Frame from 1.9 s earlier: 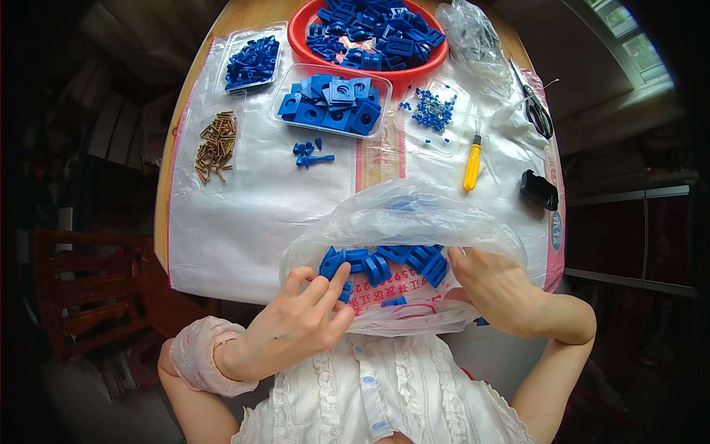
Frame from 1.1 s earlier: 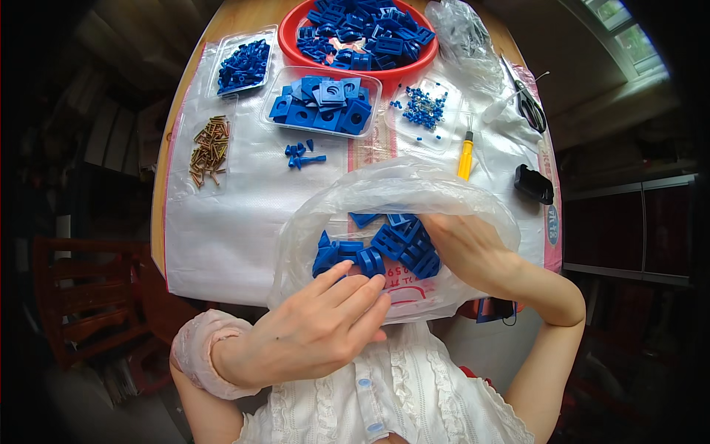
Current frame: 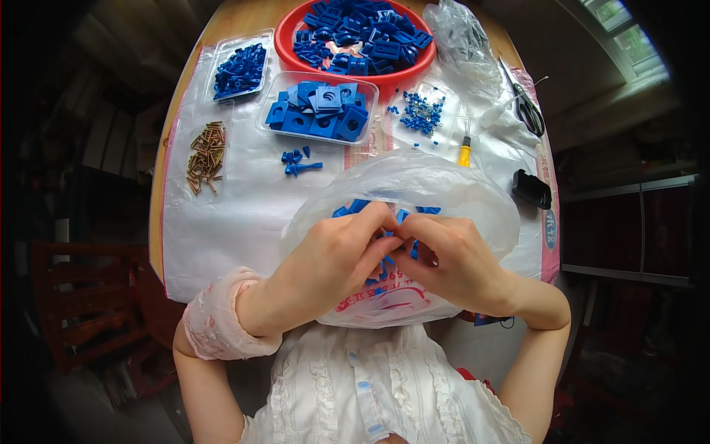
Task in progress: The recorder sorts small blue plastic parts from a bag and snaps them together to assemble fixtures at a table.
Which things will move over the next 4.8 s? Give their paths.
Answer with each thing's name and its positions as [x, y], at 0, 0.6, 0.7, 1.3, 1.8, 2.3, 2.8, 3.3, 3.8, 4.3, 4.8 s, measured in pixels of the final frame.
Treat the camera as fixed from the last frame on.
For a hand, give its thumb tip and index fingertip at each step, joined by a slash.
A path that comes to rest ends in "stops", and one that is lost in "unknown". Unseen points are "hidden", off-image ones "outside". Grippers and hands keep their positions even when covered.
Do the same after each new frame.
translucent plastic bag of blue parts: [397, 239] [389, 237] [398, 237] [399, 240] [402, 245] [400, 246] [396, 246] [392, 247] [383, 242] [385, 245] [398, 239]
left hand: [388, 245]/[388, 228] [231, 68]/[224, 56] [260, 81]/[255, 64] [388, 332]/[406, 301] [384, 286]/[406, 255] [360, 295]/[372, 257] [334, 304]/[340, 268] [324, 301]/[328, 273] [319, 300]/[322, 277] [319, 288]/[326, 259] [356, 245]/[385, 215]
right hand: [400, 257]/[398, 238] [445, 244]/[435, 226] [453, 242]/[445, 223] [442, 257]/[433, 240] [438, 269]/[436, 247] [420, 257]/[418, 241] [404, 268]/[398, 250] [404, 266]/[390, 245] [371, 273]/[356, 255] [431, 267]/[411, 243] [468, 252]/[451, 235]

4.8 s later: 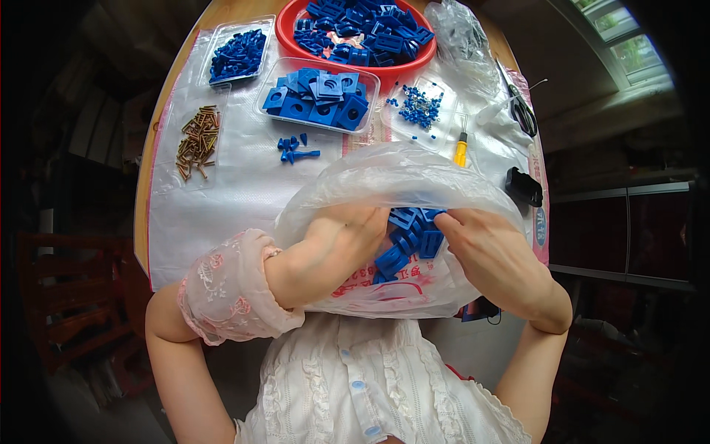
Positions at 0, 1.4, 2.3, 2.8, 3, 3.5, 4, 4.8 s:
left hand: [353, 236]/[385, 206] [372, 259]/[372, 223] [388, 265]/[409, 225] [373, 266]/[391, 229] [365, 272]/[376, 236] [360, 271]/[365, 254] [368, 264]/[369, 257] [349, 338]/[358, 299]
right hand: [466, 246]/[450, 228] [458, 263]/[447, 246] [451, 241]/[437, 220] [426, 228]/[442, 232] [438, 236]/[441, 230] [424, 244]/[419, 234] [424, 267]/[415, 250] [400, 251]/[400, 238]

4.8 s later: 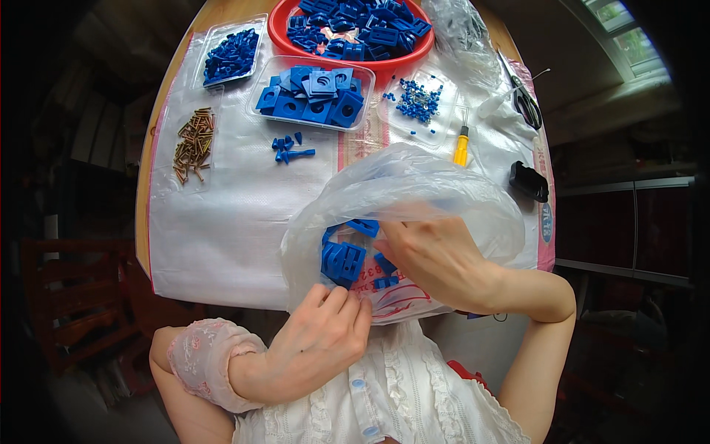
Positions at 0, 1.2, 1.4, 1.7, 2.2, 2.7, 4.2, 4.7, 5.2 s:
translucent plastic bag of blue parts: [397, 233] [394, 238] [392, 240] [390, 241] [389, 243] [371, 237] [394, 236] [405, 232] [404, 238]
left hand: [348, 339]/[357, 301] [322, 325]/[335, 289] [315, 337]/[324, 306] [310, 343]/[317, 314] [311, 340]/[316, 315] [319, 325]/[333, 298] [329, 324]/[244, 229] [325, 252]/[309, 171] [317, 238]/[315, 194]
right hand: [399, 250]/[399, 237] [384, 245]/[355, 222] [367, 253]/[327, 235] [364, 269]/[340, 253] [371, 254]/[370, 248] [432, 230]/[427, 220] [423, 258]/[411, 234] [443, 280]/[445, 264] [473, 229]/[500, 167]

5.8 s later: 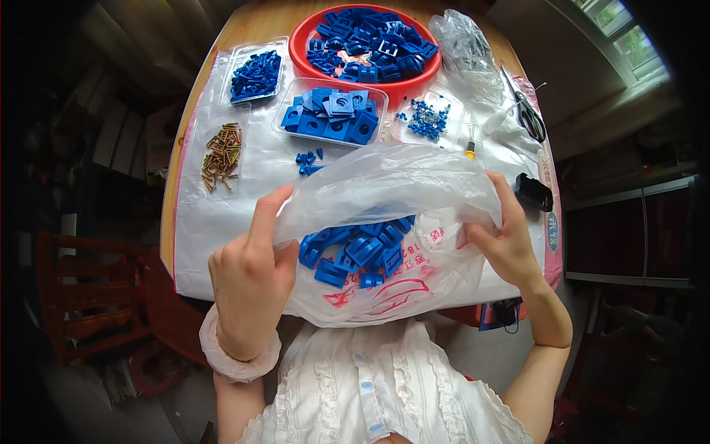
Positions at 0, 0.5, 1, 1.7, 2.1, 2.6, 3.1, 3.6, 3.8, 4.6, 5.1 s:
translucent plastic bag of blue parts: [386, 235] [389, 226] [387, 236] [387, 239] [395, 231] [388, 232] [384, 234] [379, 235] [380, 234] [362, 235] [368, 233]
left hand: [288, 246]/[285, 188] [348, 282]/[353, 271] [352, 266]/[358, 251] [343, 265]/[348, 251] [377, 251]/[390, 218] [354, 255]/[364, 240] [351, 255]/[359, 246] [347, 257]/[361, 244] [345, 257]/[364, 237] [312, 261]/[331, 230] [325, 253]/[337, 232]
right hand: [471, 227]/[470, 170] [424, 270]/[416, 264] [406, 272]/[398, 261] [424, 240]/[424, 230] [425, 215]/[404, 193] [410, 248]/[410, 242] [399, 239]/[379, 221] [377, 234]/[369, 227] [398, 240]/[391, 231] [395, 259]/[367, 233] [378, 239]/[364, 223]

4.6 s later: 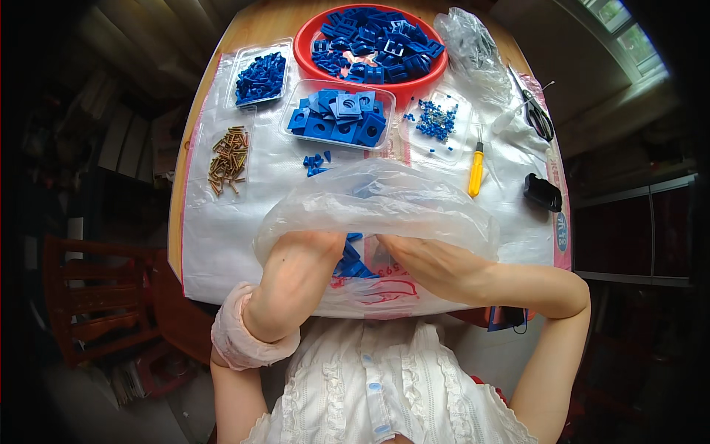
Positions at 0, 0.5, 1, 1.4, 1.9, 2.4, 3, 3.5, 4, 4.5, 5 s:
translucent plastic bag of blue parts: [375, 238] [381, 235] [382, 235] [381, 234] [382, 236] [381, 238] [384, 243] [381, 242] [378, 238] [360, 230] [355, 237]
left hand: [324, 264]/[345, 233] [338, 255]/[349, 234] [328, 292]/[337, 268] [322, 303]/[328, 278] [320, 312]/[324, 284] [318, 315]/[322, 291] [325, 328]/[339, 305] [315, 327]/[318, 310] [303, 320]/[310, 305] [359, 293]/[314, 204] [366, 251]/[373, 213]
right hand: [408, 262]/[380, 235] [391, 242]/[377, 226] [403, 246]/[384, 232] [368, 247]/[363, 243] [364, 260]/[350, 245] [364, 252]/[343, 234] [389, 271]/[377, 256] [376, 280]/[366, 266] [433, 298]/[411, 262] [422, 270]/[409, 205] [376, 271]/[366, 251]

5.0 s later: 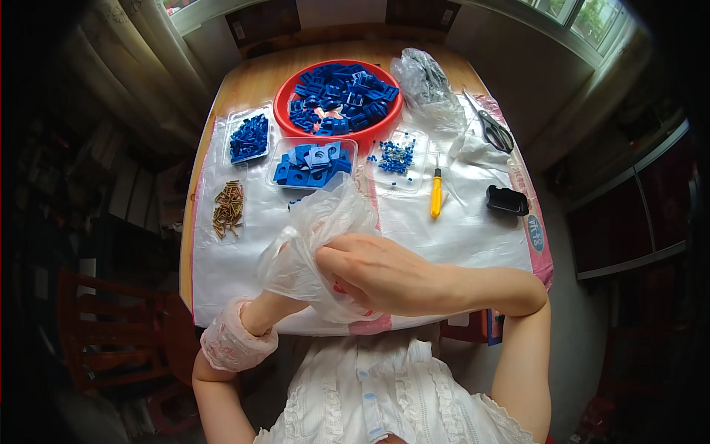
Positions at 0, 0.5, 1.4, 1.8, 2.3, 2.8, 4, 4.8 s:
translucent plastic bag of blue parts: [327, 261] [349, 293] [337, 227] [323, 177] [255, 53] [319, 39] [334, 44] [334, 33]
left hand: [341, 274]/[342, 241] [356, 271]/[370, 257] [300, 191]/[314, 183] [329, 222]/[328, 186] [247, 65]/[241, 38] [305, 50]/[313, 23] [295, 59]/[308, 52] [295, 266]/[311, 255]
right hand: [344, 285]/[333, 268] [350, 300]/[335, 256] [364, 250]/[347, 213] [337, 233]/[340, 177] [435, 262]/[429, 245] [448, 264]/[446, 257] [446, 267]/[445, 262] [419, 230]/[414, 222]

